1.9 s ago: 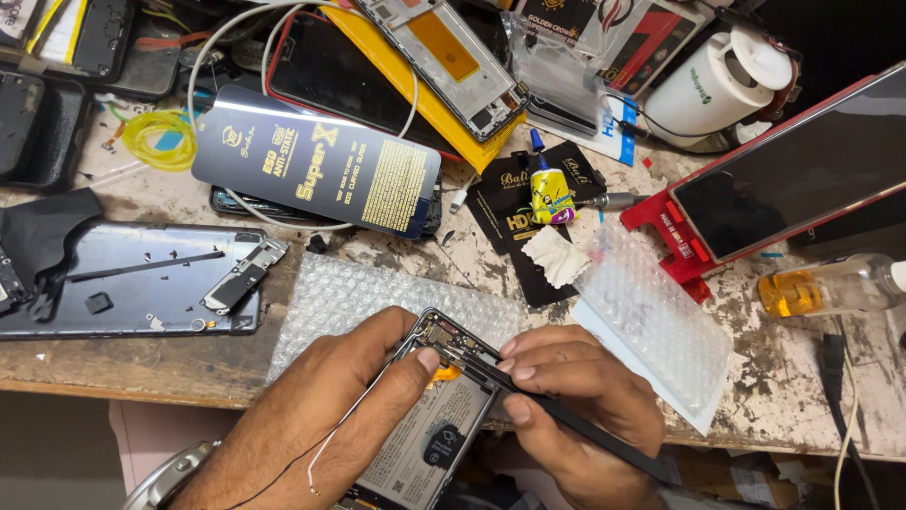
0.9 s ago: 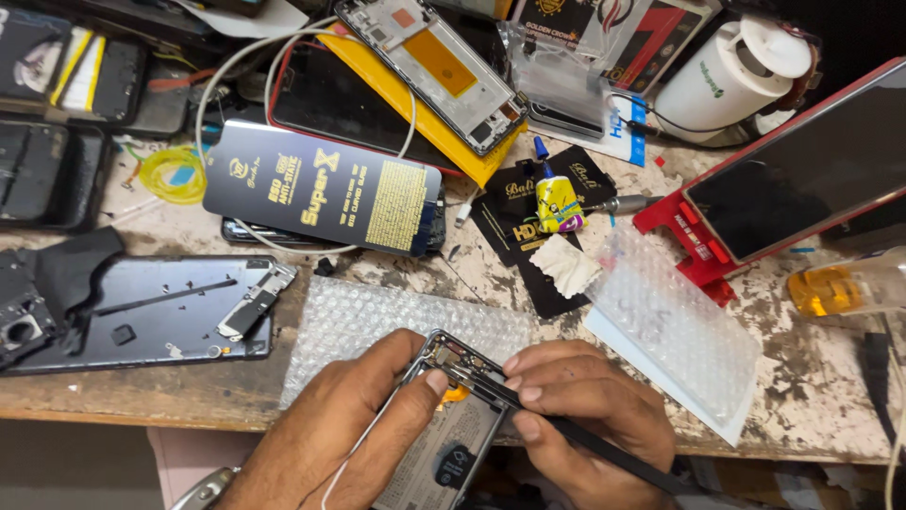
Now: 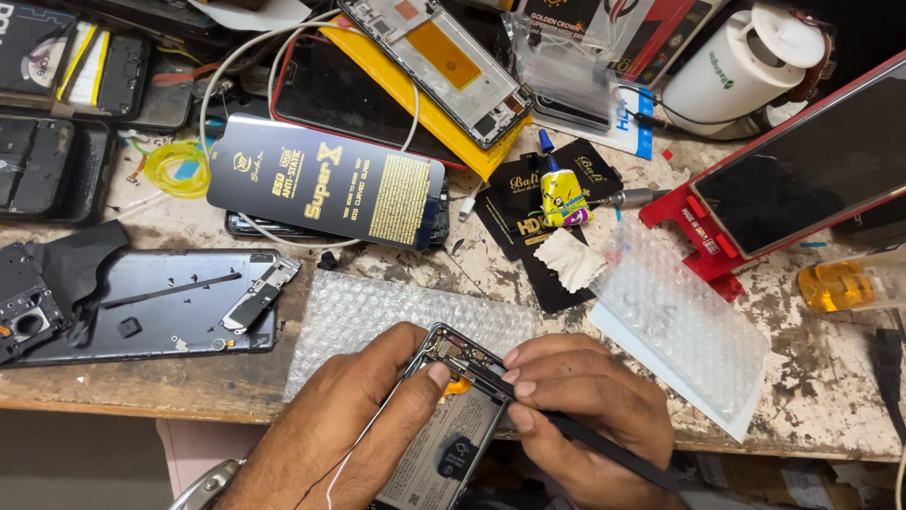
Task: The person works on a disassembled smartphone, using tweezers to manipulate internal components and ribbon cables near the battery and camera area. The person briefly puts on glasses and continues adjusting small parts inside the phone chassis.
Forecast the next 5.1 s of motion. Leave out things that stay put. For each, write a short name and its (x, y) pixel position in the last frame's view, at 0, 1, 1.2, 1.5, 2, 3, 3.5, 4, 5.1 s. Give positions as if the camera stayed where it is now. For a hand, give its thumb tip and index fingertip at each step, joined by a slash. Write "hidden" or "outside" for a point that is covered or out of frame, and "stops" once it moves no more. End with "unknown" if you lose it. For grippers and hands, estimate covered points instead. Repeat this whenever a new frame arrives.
opened smartphone with exposed battery: (435, 438) (431, 441) (431, 440) (433, 440) (437, 438) (457, 442) stops
black tweezers: (566, 422) (561, 422) (561, 423) (557, 424) (591, 404) (541, 367) (523, 344) (519, 346) (527, 368)
left hand: (430, 396)/(422, 344) (419, 411)/(431, 339) (417, 411)/(430, 348) (413, 433)/(435, 367) (411, 435)/(436, 363) (455, 397)/(452, 369) (451, 402)/(446, 376) (453, 399)/(443, 379) (455, 399)/(437, 385)
right hand: (511, 405)/(530, 393) (509, 405)/(527, 392) (510, 406)/(529, 396) (505, 410)/(521, 391) (557, 396)/(570, 373) (482, 377)/(496, 341) (476, 380)/(475, 333) (479, 382)/(481, 335) (480, 379)/(481, 340)

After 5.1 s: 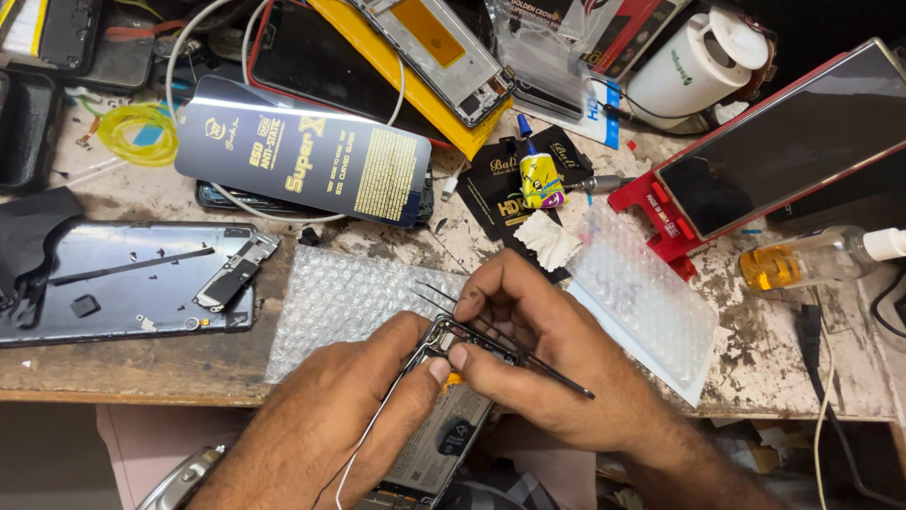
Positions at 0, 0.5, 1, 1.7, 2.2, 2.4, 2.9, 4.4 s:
opened smartphone with exposed battery: (435, 424) (434, 423) (418, 395) (334, 300) (357, 306) (360, 309) (359, 301) (367, 294)
black tweezers: (507, 343) (501, 330) (572, 302) (630, 294) (602, 245) stops
left hand: (435, 378)/(414, 366) (436, 374)/(420, 363) (364, 315)/(435, 268) (302, 277)/(385, 228) (317, 263)/(416, 246) (326, 263)/(417, 247) (319, 258)/(404, 243) (332, 255)/(414, 250)
right hand: (462, 355)/(462, 317) (453, 356)/(454, 314) (529, 301)/(547, 266) (625, 302)/(626, 274) (539, 379)/(540, 342) (453, 436)/(448, 381) (453, 402)/(442, 364) (455, 404)/(432, 370)

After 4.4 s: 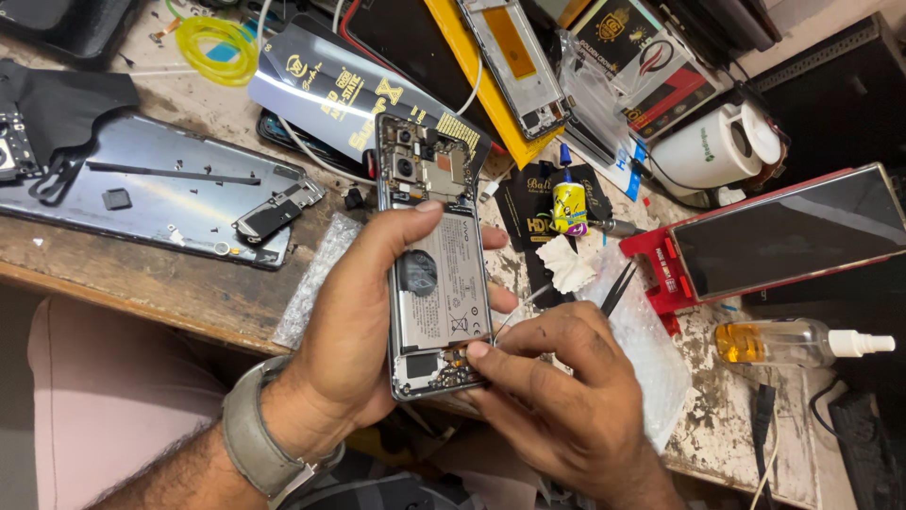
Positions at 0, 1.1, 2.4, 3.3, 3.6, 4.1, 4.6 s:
opened smartphone with exposed battery: (435, 256) (428, 248) (425, 253) (456, 283) (465, 286) (455, 263) (442, 253)
left hand: (418, 208)/(489, 231) (411, 212)/(490, 236) (414, 214)/(492, 236) (457, 273)/(512, 240) (470, 282)/(508, 236) (453, 259)/(509, 255) (435, 235)/(501, 241)
right hand: (475, 391)/(476, 347) (459, 379)/(468, 339) (459, 388)/(487, 348) (551, 362)/(568, 329) (519, 252)/(521, 227) (512, 277)/(523, 255) (477, 388)/(493, 361)

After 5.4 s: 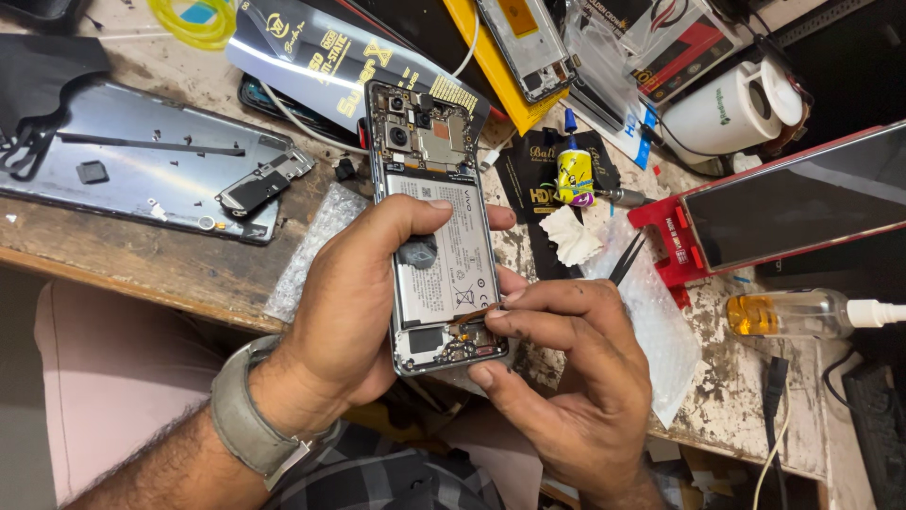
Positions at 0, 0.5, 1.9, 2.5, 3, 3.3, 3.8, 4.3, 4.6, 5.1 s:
right hand: (473, 367)/(496, 319) (471, 367)/(493, 322) (467, 350)/(470, 313) (464, 354)/(494, 314) (471, 352)/(485, 319) (471, 347)/(498, 310) (469, 352)/(476, 319) (468, 357)/(477, 321) (477, 370)/(528, 295) (470, 375)/(524, 346)

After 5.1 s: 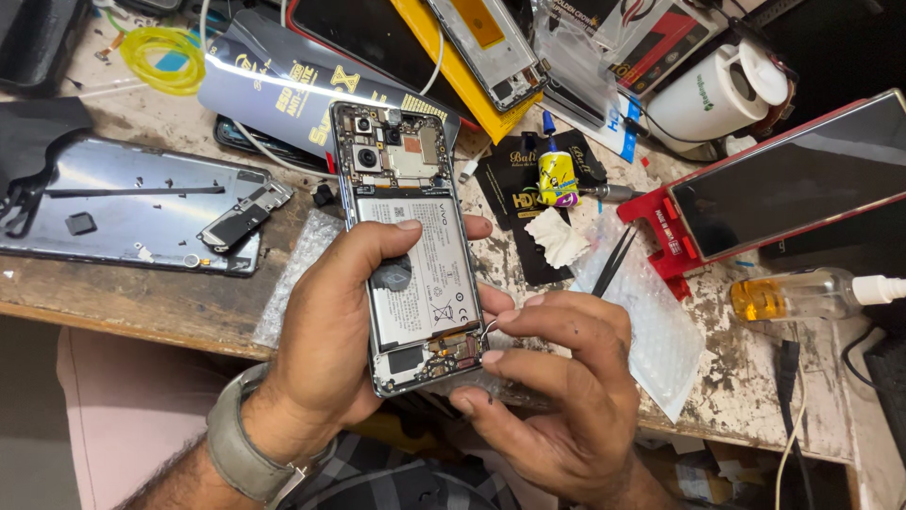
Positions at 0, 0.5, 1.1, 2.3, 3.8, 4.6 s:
right hand: (452, 390)/(498, 357) (465, 370)/(512, 342) (458, 383)/(493, 327) (449, 390)/(481, 352) (467, 361)/(489, 349) (464, 358)/(474, 337)

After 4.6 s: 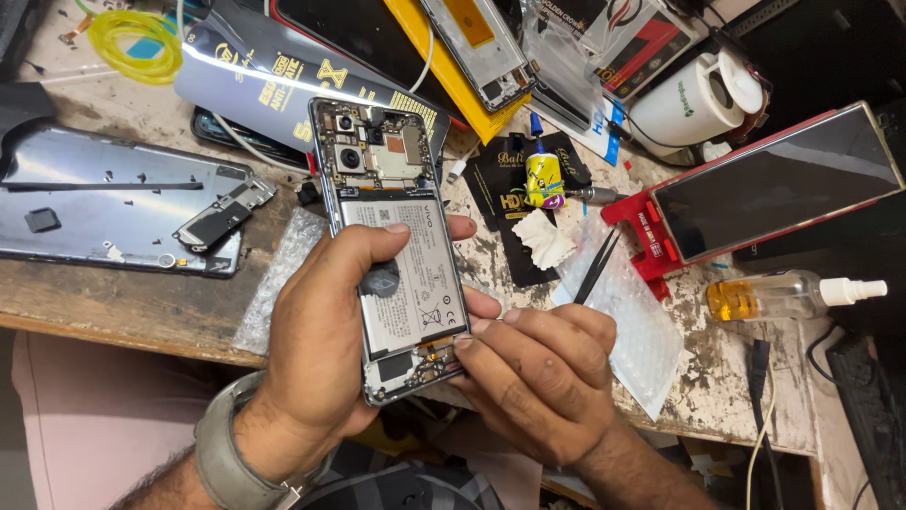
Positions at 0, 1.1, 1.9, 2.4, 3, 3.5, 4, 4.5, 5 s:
left hand: (381, 227)/(464, 219) (384, 229)/(455, 218) (389, 232)/(439, 207) (389, 223)/(440, 202) (388, 228)/(440, 207) (388, 227)/(435, 207) (391, 230)/(432, 201) (380, 226)/(434, 205) (379, 236)/(445, 198)
right hand: (451, 364)/(462, 343) (456, 404)/(468, 358) (461, 369)/(480, 360) (465, 360)/(467, 352) (466, 360)/(469, 359) (468, 355)/(473, 352) (462, 359)/(476, 354) (473, 356)/(464, 350) (469, 367)/(502, 343)

